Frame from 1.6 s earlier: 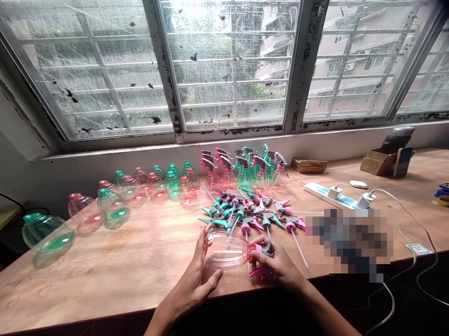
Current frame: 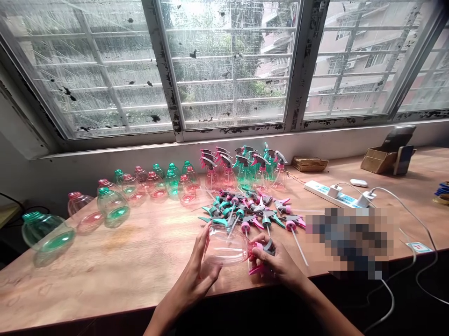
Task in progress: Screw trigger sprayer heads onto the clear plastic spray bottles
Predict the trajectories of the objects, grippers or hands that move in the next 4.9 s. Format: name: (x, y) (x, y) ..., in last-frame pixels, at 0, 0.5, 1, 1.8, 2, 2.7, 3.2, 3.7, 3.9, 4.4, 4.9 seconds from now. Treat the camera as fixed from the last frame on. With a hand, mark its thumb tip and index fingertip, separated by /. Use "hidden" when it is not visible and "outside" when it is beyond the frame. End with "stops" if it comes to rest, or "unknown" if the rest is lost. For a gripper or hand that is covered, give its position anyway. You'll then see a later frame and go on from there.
left hand: (216, 262)/(207, 228) (217, 264)/(209, 228) (218, 261)/(209, 227) (218, 262)/(209, 227) (218, 261)/(208, 226) (217, 264)/(206, 227) (218, 262)/(207, 227) (223, 264)/(209, 225) (221, 264)/(204, 227) (222, 266)/(209, 226) (224, 268)/(206, 226)

